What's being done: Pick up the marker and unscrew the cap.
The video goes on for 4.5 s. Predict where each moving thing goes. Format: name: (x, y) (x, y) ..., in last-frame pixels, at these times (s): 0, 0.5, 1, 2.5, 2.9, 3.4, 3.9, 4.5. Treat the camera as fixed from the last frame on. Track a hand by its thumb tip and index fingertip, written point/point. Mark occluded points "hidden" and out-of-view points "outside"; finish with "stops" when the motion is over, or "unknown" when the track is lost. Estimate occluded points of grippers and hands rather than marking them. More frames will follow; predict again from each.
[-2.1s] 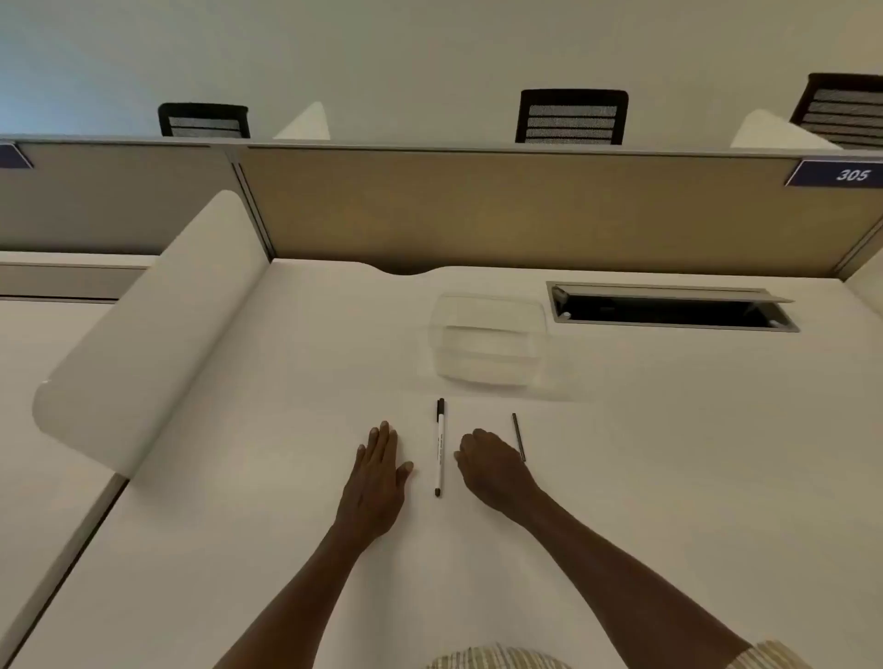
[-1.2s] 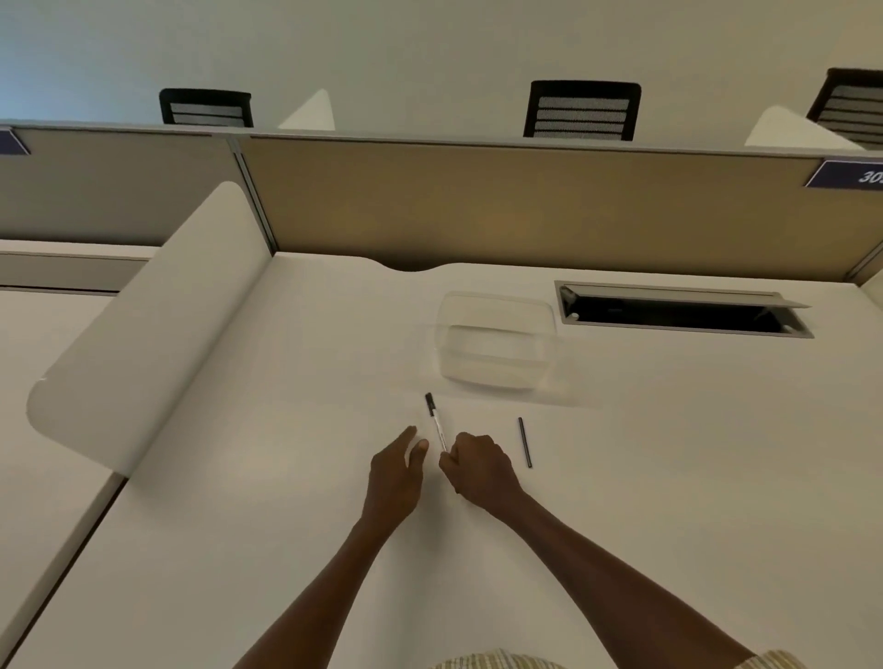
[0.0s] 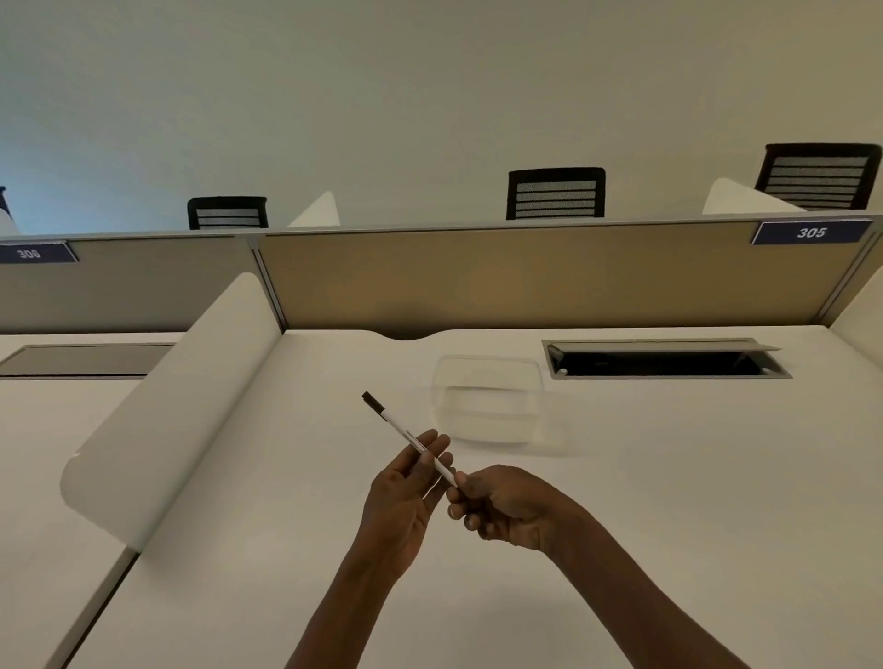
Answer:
white marker with black tip cap: (413, 440) (402, 443) (417, 407) (410, 403) (419, 385) (407, 406) (415, 384) (403, 413)
left hand: (428, 456)/(435, 437) (433, 450)/(432, 438) (426, 424)/(439, 408) (440, 408)/(443, 398) (434, 395)/(441, 380) (436, 407)/(439, 400) (429, 393)/(441, 382) (427, 407)/(434, 405)
right hand: (454, 475)/(449, 500) (476, 471)/(457, 485) (457, 443)/(438, 480) (477, 436)/(475, 447) (467, 410)/(445, 440) (473, 427)/(470, 437) (465, 412)/(442, 442) (466, 436)/(467, 434)

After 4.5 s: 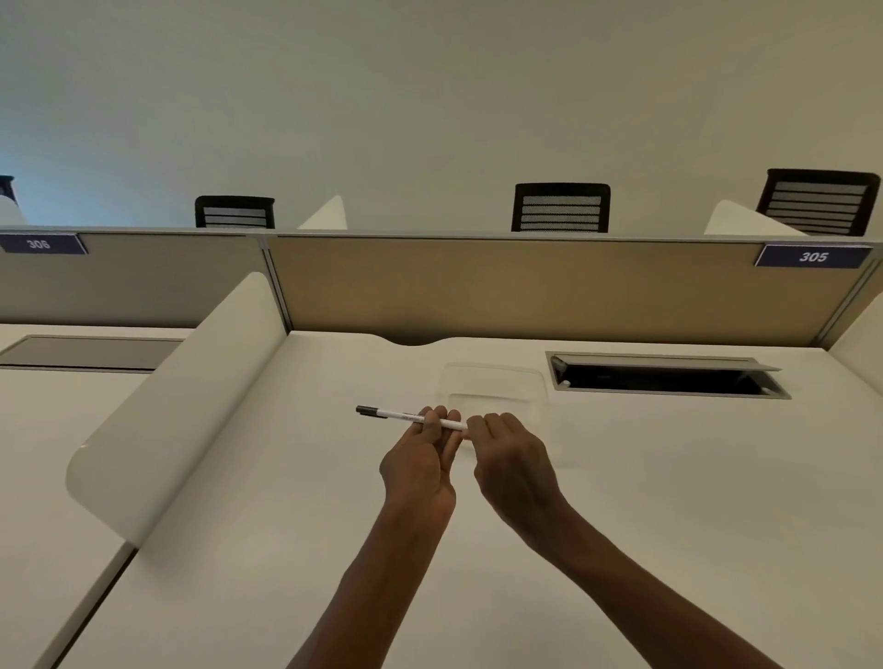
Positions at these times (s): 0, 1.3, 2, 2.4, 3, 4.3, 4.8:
left hand: (438, 413)/(446, 411) (438, 416)/(445, 404) (434, 420)/(442, 414) (434, 414)/(444, 403) (435, 424)/(439, 419) (420, 422)/(427, 412) (422, 421)/(429, 412)
right hand: (475, 443)/(476, 441) (474, 403)/(463, 452) (460, 442)/(473, 455) (465, 413)/(453, 456) (456, 427)/(463, 452) (474, 415)/(468, 442) (479, 413)/(474, 435)

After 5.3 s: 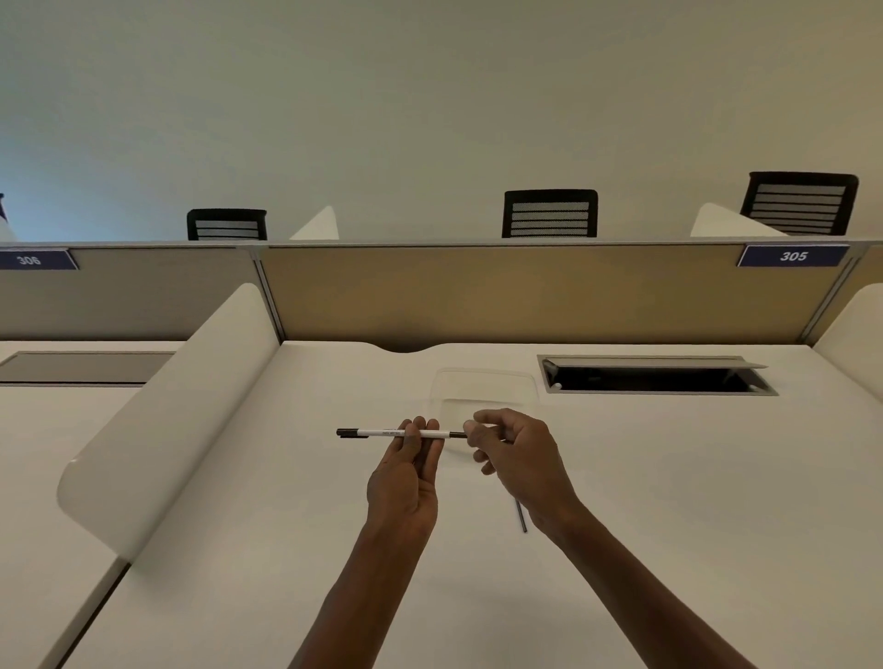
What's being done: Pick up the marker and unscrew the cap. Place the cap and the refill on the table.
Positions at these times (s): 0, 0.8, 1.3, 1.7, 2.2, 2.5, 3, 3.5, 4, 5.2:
white marker with black tip cap: (395, 433) (385, 439) (383, 459) (380, 464) (381, 466) (384, 464) (443, 458) (470, 465) (499, 462) (456, 488)
short black end cap: (465, 435) (481, 446) (493, 484) (488, 499) stops
left hand: (414, 430)/(423, 423) (407, 434)/(415, 428) (406, 454)/(414, 449) (402, 458)/(410, 454) (401, 461)/(410, 457) (405, 459)/(413, 455) (454, 454)/(466, 455) (475, 465)/(486, 461) (428, 496)/(416, 480) (423, 535)/(396, 499)
right hand: (469, 422)/(471, 421) (496, 454)/(490, 440) (507, 499)/(498, 501) (498, 507)/(495, 512) (488, 516)/(496, 512) (485, 502)/(497, 510) (453, 446)/(447, 462) (467, 446)/(457, 449) (510, 454)/(508, 457) (455, 474)/(455, 457)

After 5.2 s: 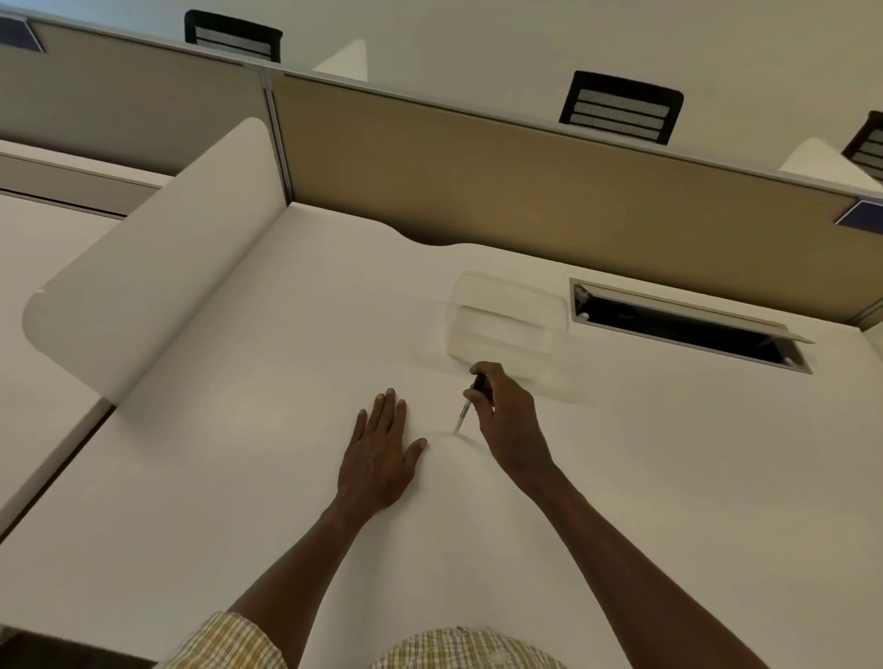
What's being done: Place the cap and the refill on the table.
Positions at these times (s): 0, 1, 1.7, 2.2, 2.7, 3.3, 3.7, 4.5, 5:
white marker with black tip cap: (468, 406) (469, 400) (473, 384) (466, 401) (468, 399) (460, 399) (462, 401) (468, 360) (479, 356)
thin dark refill: hidden hidden hidden hidden hidden hidden hidden (445, 386) (461, 420)
right hand: (469, 391)/(473, 373) (474, 387)/(475, 371) (485, 369)/(489, 353) (473, 388)/(472, 374) (476, 389)/(477, 374) (469, 384)/(469, 369) (469, 393)/(469, 379) (478, 351)/(481, 333) (488, 349)/(492, 330)

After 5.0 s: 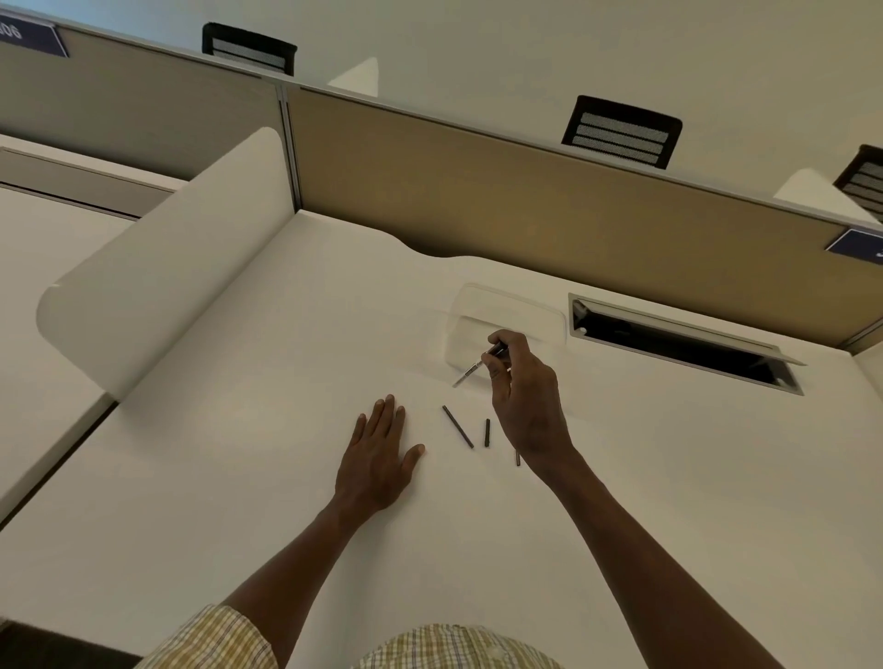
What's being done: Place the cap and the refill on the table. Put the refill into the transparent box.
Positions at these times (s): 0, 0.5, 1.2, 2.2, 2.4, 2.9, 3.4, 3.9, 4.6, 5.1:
white marker with black tip cap: (479, 364) (467, 372) (432, 384) (419, 387) (421, 381) (426, 369) (431, 373) (434, 375) (444, 381) (438, 374)
thin dark refill: (458, 426) (458, 426) (458, 426) (460, 415) (466, 381) (509, 318) (499, 332) (506, 316) (509, 327) (509, 327)
left hand: (418, 444)/(396, 405) (440, 393)/(433, 359) (437, 390)/(441, 387) (424, 386)/(427, 381) (426, 381)/(428, 377) (431, 371)/(434, 365) (432, 377)/(439, 368) (440, 378)/(441, 369) (451, 383)/(449, 374) (446, 375)/(444, 365)
right hand: (488, 357)/(492, 339) (473, 362)/(476, 347) (496, 370)/(492, 374) (468, 424)/(472, 432) (475, 394)/(478, 407) (529, 321)/(525, 326) (517, 327)/(514, 329) (523, 314)/(521, 325) (539, 364)/(537, 374) (519, 437)/(533, 446)

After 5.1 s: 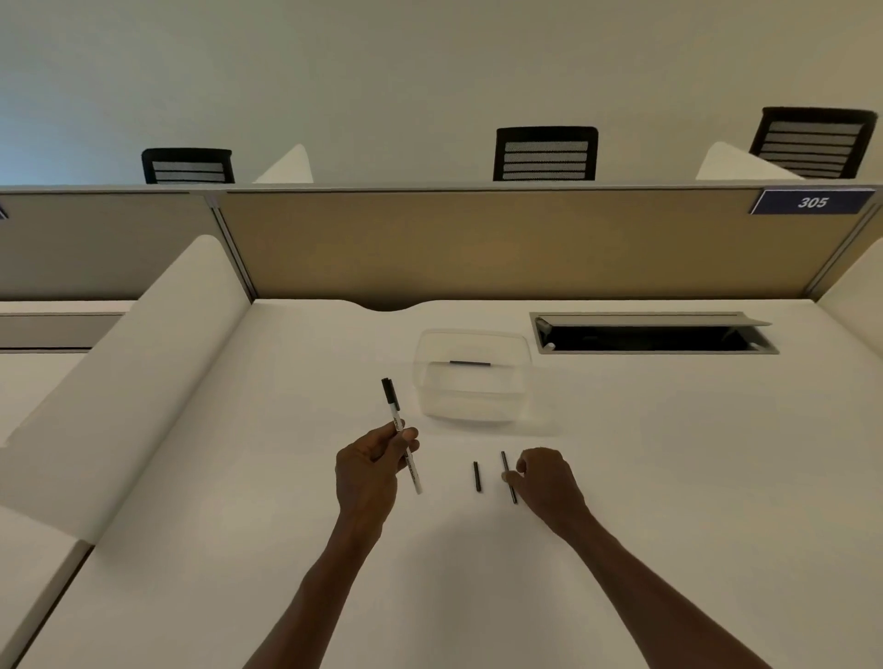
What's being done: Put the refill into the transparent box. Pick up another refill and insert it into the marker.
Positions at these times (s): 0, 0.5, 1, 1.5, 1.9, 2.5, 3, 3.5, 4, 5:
white marker with black tip cap: (403, 435) (406, 444) (390, 437) (371, 435) (370, 433) (373, 432) (399, 445) (409, 458) stops
thin dark refill: (509, 477) (509, 474) (504, 459) (451, 444) (443, 447) (442, 448) (439, 445) hidden hidden hidden
left hand: (410, 434)/(407, 424) (415, 441)/(412, 433) (395, 432)/(399, 429) (371, 430)/(379, 430) (373, 427)/(381, 429) (374, 427)/(383, 429) (399, 438)/(409, 439) (408, 446)/(422, 453) (424, 447)/(417, 427) (417, 444)/(422, 429)
right hand: (507, 473)/(524, 479) (522, 484)/(523, 493) (516, 473)/(519, 484) (466, 455)/(462, 460) (459, 456)/(457, 463) (456, 455)/(454, 460) (429, 459)/(430, 444) (426, 451)/(431, 443) (433, 436)/(439, 433) (479, 474)/(478, 457)

